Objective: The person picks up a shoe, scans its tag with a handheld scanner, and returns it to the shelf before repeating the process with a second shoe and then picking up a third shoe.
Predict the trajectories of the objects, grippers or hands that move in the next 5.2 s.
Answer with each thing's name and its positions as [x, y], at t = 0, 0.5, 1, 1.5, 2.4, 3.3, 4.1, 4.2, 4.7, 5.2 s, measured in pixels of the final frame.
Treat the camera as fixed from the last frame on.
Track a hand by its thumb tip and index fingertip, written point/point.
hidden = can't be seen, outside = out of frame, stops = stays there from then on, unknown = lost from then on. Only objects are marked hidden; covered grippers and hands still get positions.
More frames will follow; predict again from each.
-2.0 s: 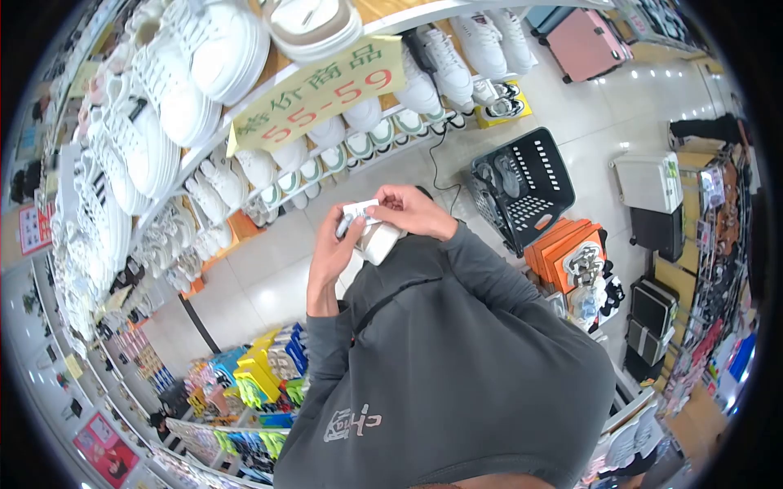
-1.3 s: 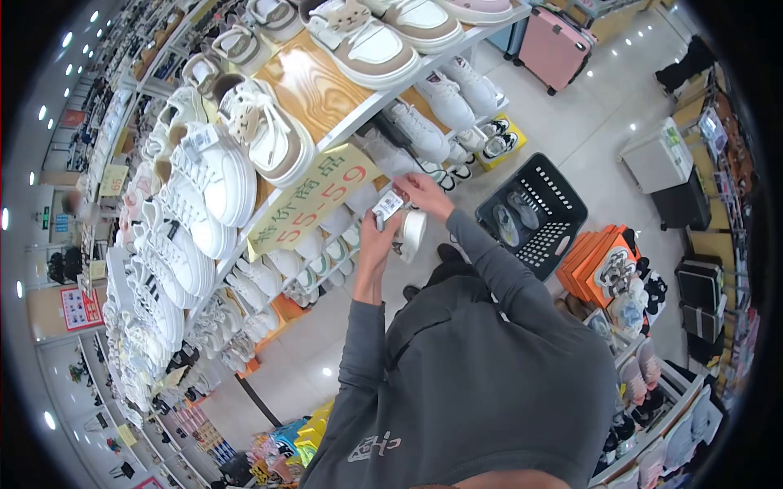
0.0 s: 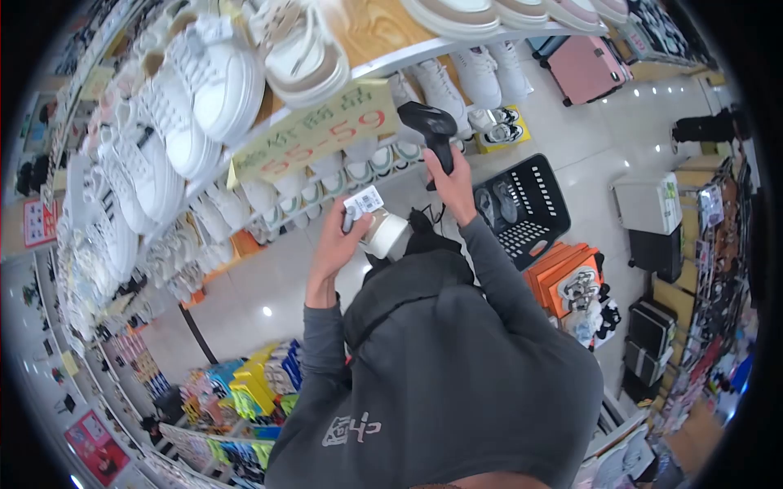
white and tan sneaker: [384, 233] [329, 280] [294, 304] [296, 304] [305, 293] [354, 252] [392, 192] [393, 190] [407, 167] [411, 159]
black handheld barcode scanner: [432, 128] [393, 229] [371, 281] [353, 282] [351, 271] [381, 221] [422, 143] [422, 133] [417, 79] [398, 70]
left hand: [368, 215]/[363, 202] [313, 263]/[316, 249] [288, 290]/[292, 272] [290, 291]/[295, 276] [298, 280]/[304, 263] [338, 231]/[334, 218] [373, 177]/[365, 165] [374, 173]/[366, 162] [389, 141]/[376, 131] [392, 119]/[383, 111]
right hand: [425, 153]/[430, 155] [395, 260]/[394, 241] [375, 299]/[369, 278] [361, 303]/[345, 280] [366, 288]/[349, 265] [390, 248]/[399, 228] [429, 169]/[436, 156] [428, 157]/[435, 144] [420, 96]/[426, 86] [401, 74]/[415, 68]

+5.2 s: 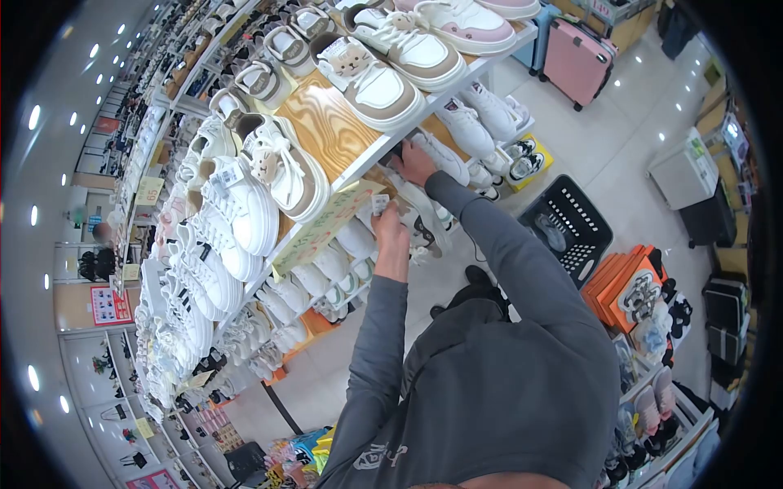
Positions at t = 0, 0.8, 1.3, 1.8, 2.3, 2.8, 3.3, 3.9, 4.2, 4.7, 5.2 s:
white and tan sneaker: [420, 230] [419, 230] [422, 252] [422, 273] [403, 287] [383, 300] [378, 300] [380, 299] [383, 299] [390, 305] [383, 308]
black handheld barcode scanner: [391, 153] [415, 165] stops
left hand: [394, 201]/[386, 195] [393, 207]/[386, 197] [399, 231]/[394, 223] [388, 296]/[369, 277] [415, 330]/[396, 303] [376, 343]/[366, 320] [360, 352]/[357, 322] [348, 353]/[351, 323] [344, 349]/[355, 321] [346, 343]/[370, 324] [334, 345]/[364, 324]
right hand: [393, 157]/[404, 146] [398, 192]/[395, 190] [405, 216]/[406, 212] [432, 219]/[421, 220] [405, 228]/[392, 233] [396, 282]/[396, 251] [399, 268]/[399, 249] [418, 249]/[406, 247] [419, 249]/[407, 247] [417, 249]/[405, 253] [418, 255]/[409, 270]

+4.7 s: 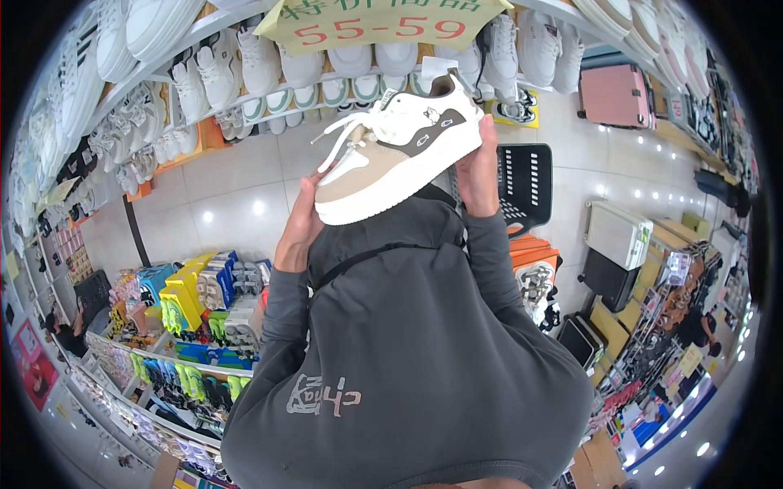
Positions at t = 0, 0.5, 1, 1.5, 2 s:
white and tan sneaker: [398, 153] [384, 151] [382, 147] [398, 165] [399, 171]
left hand: [301, 176]/[336, 162] [293, 173]/[344, 160] [290, 165]/[345, 156] [334, 175]/[365, 170] [379, 239]/[389, 191]
right hand: [492, 116]/[457, 106] [465, 119]/[427, 124] [461, 118]/[428, 122] [463, 113]/[438, 104] [443, 120]/[413, 111]

